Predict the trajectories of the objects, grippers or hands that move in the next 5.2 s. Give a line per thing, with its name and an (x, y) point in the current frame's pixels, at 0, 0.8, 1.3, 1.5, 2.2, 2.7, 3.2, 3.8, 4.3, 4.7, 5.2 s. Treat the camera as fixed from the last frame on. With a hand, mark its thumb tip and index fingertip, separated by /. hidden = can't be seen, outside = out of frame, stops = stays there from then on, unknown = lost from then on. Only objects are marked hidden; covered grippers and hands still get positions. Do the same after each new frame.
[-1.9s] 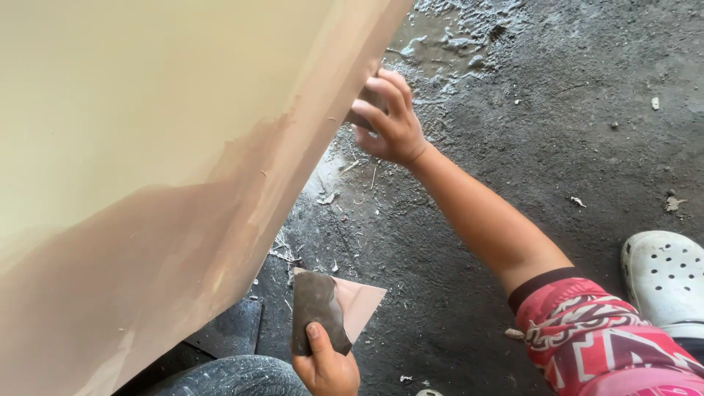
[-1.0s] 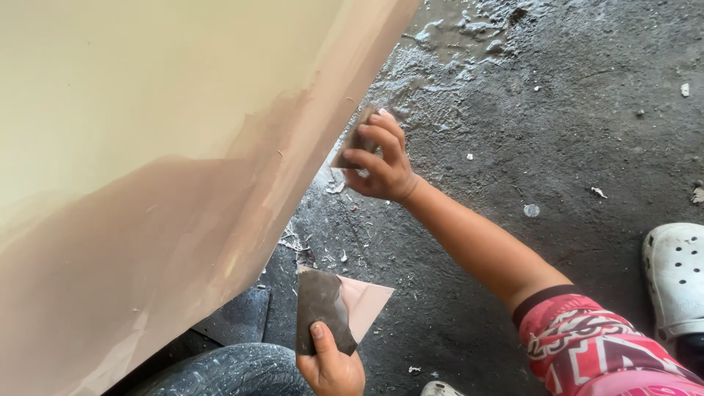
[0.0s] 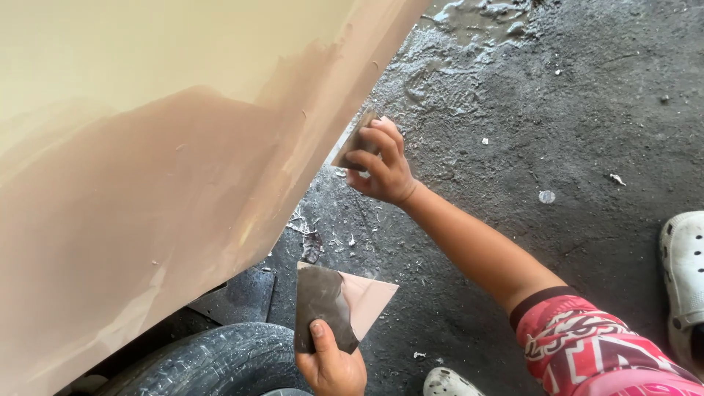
wide metal putty scraper with pink filler: (337, 301) (335, 306) (299, 296) (298, 311) (276, 330) (276, 331) (272, 334) (269, 336) (266, 342) (262, 347) (264, 349)
small metal putty spreader: (357, 143) (349, 151) (348, 265) (340, 288) (341, 158) (334, 177) (329, 185) (327, 193) (319, 197) (318, 213) (317, 213)
left hand: (316, 322)/(317, 294) (316, 328)/(317, 299) (295, 323)/(301, 301) (289, 342)/(299, 314) (261, 360)/(247, 330) (262, 362)/(255, 331) (259, 366)/(249, 338) (256, 370)/(248, 340) (253, 374)/(239, 341) (249, 377)/(237, 344) (251, 381)/(238, 346)
right hand: (349, 165)/(350, 153) (336, 169)/(341, 161) (364, 298)/(343, 270) (354, 319)/(330, 299) (333, 180)/(327, 168) (327, 199)/(323, 189) (323, 206)/(320, 196) (321, 213)/(318, 209) (313, 217)/(315, 218) (315, 231)/(312, 227) (315, 230)/(310, 224)

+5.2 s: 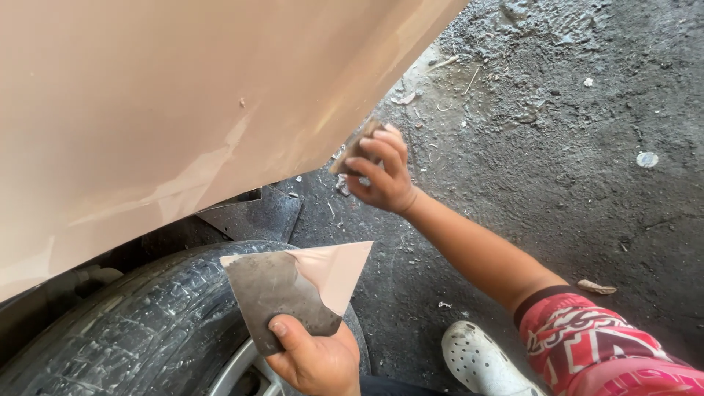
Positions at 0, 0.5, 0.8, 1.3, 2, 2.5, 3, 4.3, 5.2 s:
wide metal putty scraper with pink filler: (295, 288) (299, 288) (300, 292) (320, 269) (385, 270) (392, 237) (359, 232) (344, 242) (355, 244)
small metal putty spreader: (357, 150) (359, 131) (350, 162) (378, 188) (414, 242) (482, 265) outside hidden outside
left hand: (280, 321)/(263, 281) (282, 324)/(270, 288) (284, 325)/(270, 288) (295, 287)/(300, 268) (385, 285)/(380, 257) (354, 245)/(363, 208) (331, 236)/(329, 207) (318, 238)/(311, 225) (329, 238)/(322, 224)
right hand: (350, 170)/(350, 160) (347, 151)/(346, 146) (338, 184)/(341, 177) (393, 218)/(375, 185) (439, 303)/(402, 278) (517, 333)/(471, 284) outside outside outside

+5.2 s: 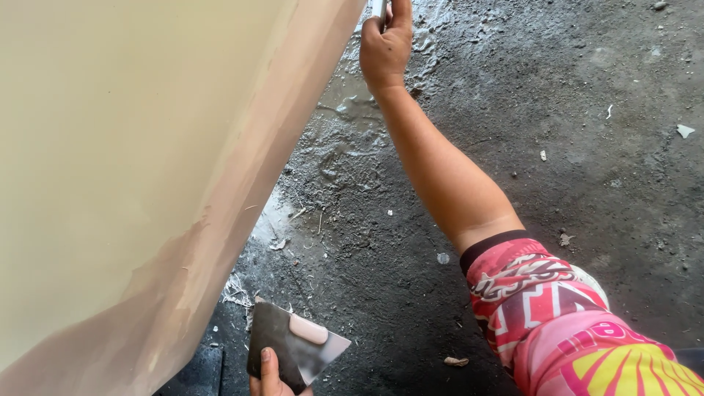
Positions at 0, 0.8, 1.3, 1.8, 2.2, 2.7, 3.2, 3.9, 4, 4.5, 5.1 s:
wide metal putty scraper with pink filler: (293, 344) (290, 341) (293, 342) (295, 343) (298, 344) (298, 348) (296, 355) (298, 370) (298, 372) (303, 374) (305, 382)
small metal putty spreader: (381, 11) hidden hidden hidden (387, 13) (377, 30) (370, 41) (360, 61) (359, 64) (353, 77) (339, 99)
right hand: (373, 20)/outside outside/(388, 3) outside outside/(385, 11) (380, 18)/outside (370, 45)/outside (365, 60)/(387, 11) (356, 81)/(375, 37) (355, 84)/(374, 38) (349, 97)/(366, 54) (334, 119)/(347, 77)

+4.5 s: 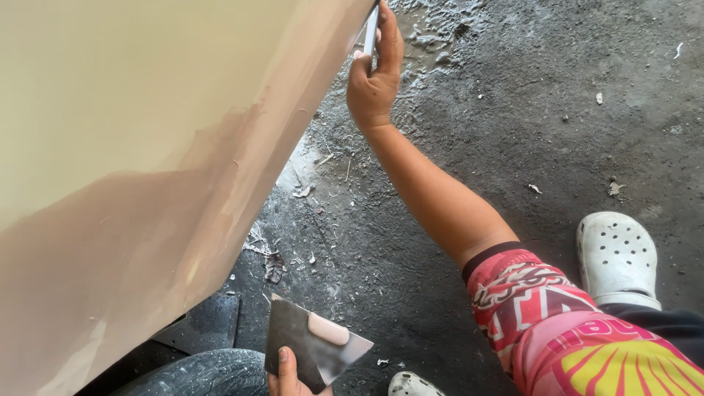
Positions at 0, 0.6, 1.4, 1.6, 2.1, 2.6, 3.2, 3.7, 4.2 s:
wide metal putty scraper with pink filler: (311, 342) (313, 349) (308, 364) (307, 369) (304, 373) (305, 381) (299, 390) (306, 394) outside
small metal putty spreader: (371, 35) (355, 59) (327, 111) (320, 125) (307, 156) (292, 178) (279, 210) (272, 236) (244, 286)
left hand: (283, 350)/(285, 331) (283, 359)/(285, 336) (276, 378)/(281, 348) (273, 383)/(280, 349) (270, 389)/(277, 353) outside/(276, 363) outside/(270, 370) outside/(277, 375) outside/(265, 382)
right hand: (366, 59)/(386, 8) (349, 83)/(364, 33) (324, 128)/(334, 90) (319, 143)/(326, 102) (309, 170)/(309, 135) (297, 194)/(297, 160) (280, 221)/(280, 193) (273, 243)/(270, 216) (251, 289)/(235, 272)

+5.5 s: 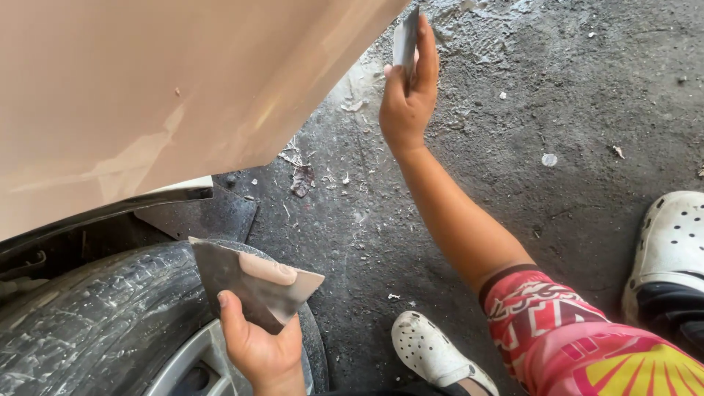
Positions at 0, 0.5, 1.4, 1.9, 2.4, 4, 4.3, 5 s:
wide metal putty scraper with pink filler: (253, 282) (260, 292) (258, 303) (252, 287) (282, 237) (288, 235) (290, 237) (298, 251)
small metal putty spreader: (407, 48) (366, 74) (268, 183) (333, 265) (470, 41) hidden hidden outside
left hand: (220, 301)/(234, 268) (224, 306)/(235, 275) (220, 321)/(240, 282) (221, 305)/(222, 276) (250, 245)/(250, 222) (257, 237)/(258, 217) (260, 240)/(261, 219) (266, 257)/(270, 232)
right hand: (396, 70)/(424, 26) (359, 90)/(382, 51) (287, 204)/(267, 175) (347, 292)/(311, 274) (469, 60)/(480, 10) outside unknown

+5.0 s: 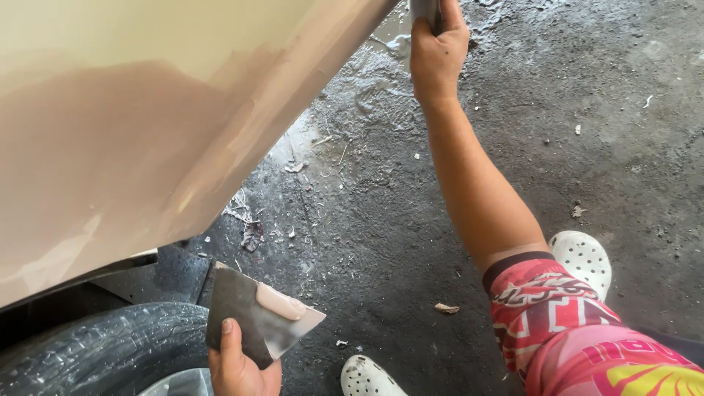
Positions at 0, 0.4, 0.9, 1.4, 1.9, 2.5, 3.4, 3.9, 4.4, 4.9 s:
wide metal putty scraper with pink filler: (259, 314) (258, 322) (252, 332) (248, 338) (223, 354) (208, 307) (266, 287) (260, 296) (261, 301) (252, 300)
small metal putty spreader: (426, 13) (382, 46) (347, 85) (292, 141) (232, 216) (266, 289) hidden hidden (347, 71) (280, 155)
left hand: (227, 323)/(232, 296) (227, 334)/(230, 307) (219, 347)/(224, 317) (215, 354)/(220, 325) (189, 374)/(194, 344) (179, 325)/(185, 304) (242, 289)/(244, 270) (234, 298)/(238, 277) (232, 306)/(237, 286) (224, 310)/(228, 287)
right hand: (418, 19)/outside (377, 65)/(387, 26) (345, 104)/(351, 68) (292, 155)/(291, 123) (238, 234)/(227, 205) (284, 306)/(252, 290) (236, 296)/(243, 284) outside (346, 91)/(348, 52) (274, 171)/(277, 138)

